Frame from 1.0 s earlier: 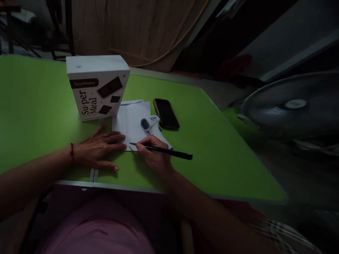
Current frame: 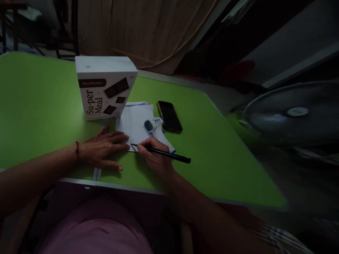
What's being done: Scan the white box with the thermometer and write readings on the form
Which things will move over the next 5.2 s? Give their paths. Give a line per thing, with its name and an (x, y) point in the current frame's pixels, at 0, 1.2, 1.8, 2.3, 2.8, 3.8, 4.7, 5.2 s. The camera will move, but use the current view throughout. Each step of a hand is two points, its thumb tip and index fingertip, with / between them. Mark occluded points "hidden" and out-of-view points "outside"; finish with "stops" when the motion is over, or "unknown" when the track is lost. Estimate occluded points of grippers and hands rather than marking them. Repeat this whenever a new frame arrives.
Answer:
white Super Meal box: (106, 90) (106, 90) (106, 90) (106, 90) (106, 90) (101, 90) (99, 93) (109, 102)
black pen: (161, 152) (165, 152) (166, 152) (165, 152) (166, 152) (141, 156) stops
left hand: (122, 172)/(130, 149) (121, 171)/(129, 149) (120, 170)/(129, 148) (120, 169)/(129, 149) (120, 169)/(129, 148) (103, 113)/(77, 79) (93, 110)/(89, 94) unknown
right hand: (138, 145)/(139, 149) (140, 144)/(141, 148) (141, 143)/(143, 148) (140, 144)/(142, 148) (142, 143)/(143, 148) (145, 144)/(133, 136) stops

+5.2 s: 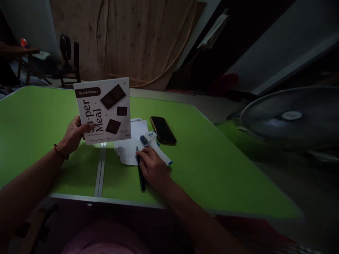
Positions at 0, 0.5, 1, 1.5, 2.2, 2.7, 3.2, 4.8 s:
white Super Meal box: (109, 122) (119, 131) (120, 131) (120, 130) (119, 131) (119, 130) (119, 130) (106, 115)
black pen: (140, 170) (140, 170) (140, 170) (140, 170) (140, 170) (140, 170) (140, 170) (159, 165)
white and blue infrared thermometer: (154, 145) (153, 144) (167, 134) (135, 136) (132, 137) (133, 138) (157, 144) (154, 145)
right hand: (142, 158)/(133, 153) (148, 148)/(157, 139) (160, 136)/(158, 134) (135, 133)/(130, 138) (133, 133)/(128, 137) (132, 134)/(127, 140) (154, 141)/(151, 144) (145, 157)/(142, 158)

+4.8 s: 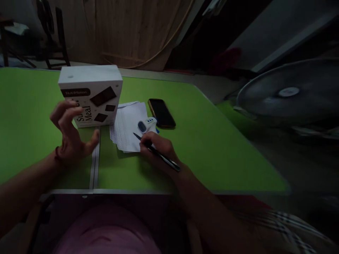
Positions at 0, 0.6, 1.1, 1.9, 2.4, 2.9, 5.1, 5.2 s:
black pen: (157, 152) (163, 151) (157, 154) (155, 154) (156, 154) (156, 154) (133, 170) (133, 170)
right hand: (141, 144)/(138, 145) (138, 147)/(139, 149) (136, 148)/(136, 152) (136, 149)/(137, 152) (136, 149)/(137, 153) (137, 148)/(138, 152) (148, 139)/(146, 129) (147, 139)/(152, 129)

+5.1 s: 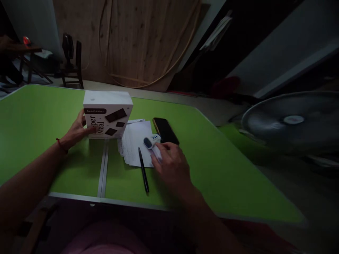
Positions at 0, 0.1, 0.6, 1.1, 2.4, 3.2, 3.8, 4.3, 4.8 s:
white Super Meal box: (108, 117) (108, 117) (127, 133) (127, 132) (127, 132) (127, 132) (127, 131) (106, 113) (109, 113)
black pen: (144, 170) (144, 170) (144, 170) (144, 170) (144, 170) (144, 170) (144, 170) (144, 170) (158, 163)
white and blue infrared thermometer: (155, 145) (155, 145) (157, 144) (151, 139) (145, 139) (170, 147) (158, 145) (161, 148) (161, 148)
left hand: (100, 129)/(96, 116) (101, 131)/(96, 118) (114, 141)/(111, 135) (115, 146)/(115, 135) (115, 145)/(115, 137) (115, 145)/(114, 135) (114, 144)/(111, 134) (100, 129)/(90, 112) (119, 154)/(120, 133)
right hand: (154, 154)/(152, 144) (153, 153)/(158, 144) (152, 148)/(158, 146) (150, 136)/(141, 138) (142, 136)/(138, 140) (168, 143)/(161, 144) (153, 150)/(159, 143) (138, 159)/(138, 153) (154, 153)/(143, 145)

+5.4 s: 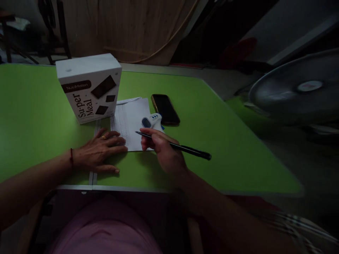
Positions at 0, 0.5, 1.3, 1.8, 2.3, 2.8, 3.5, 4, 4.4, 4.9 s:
black pen: (174, 145) (160, 152) (156, 154) (157, 153) (158, 153) (158, 152) (160, 153) (159, 152) (160, 153) (147, 152)
right hand: (150, 135)/(140, 134) (138, 146)/(138, 150) (137, 148)/(138, 152) (138, 147)/(139, 151) (139, 147)/(139, 151) (138, 146)/(139, 151) (141, 146)/(142, 150) (141, 146)/(142, 150) (141, 146)/(142, 150) (145, 140)/(137, 133)

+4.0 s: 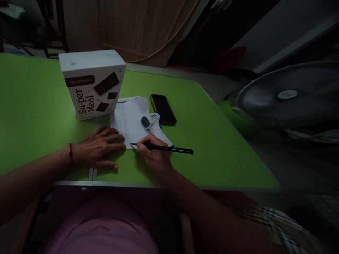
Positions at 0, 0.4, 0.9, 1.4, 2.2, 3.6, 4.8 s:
white Super Meal box: (94, 87) (94, 87) (94, 87) (107, 101) (123, 116) stops
black pen: (162, 148) (162, 149) (150, 148) (139, 136) (140, 160) stops
white and blue infrared thermometer: (155, 128) (155, 128) (155, 128) (155, 128) (155, 122) (141, 114) (172, 140)
right hand: (139, 143)/(141, 148) (140, 144)/(141, 148) (144, 138)/(136, 131) (141, 129)/(137, 123) (150, 128)/(154, 126) (140, 119)/(133, 124) (170, 138)/(154, 138)

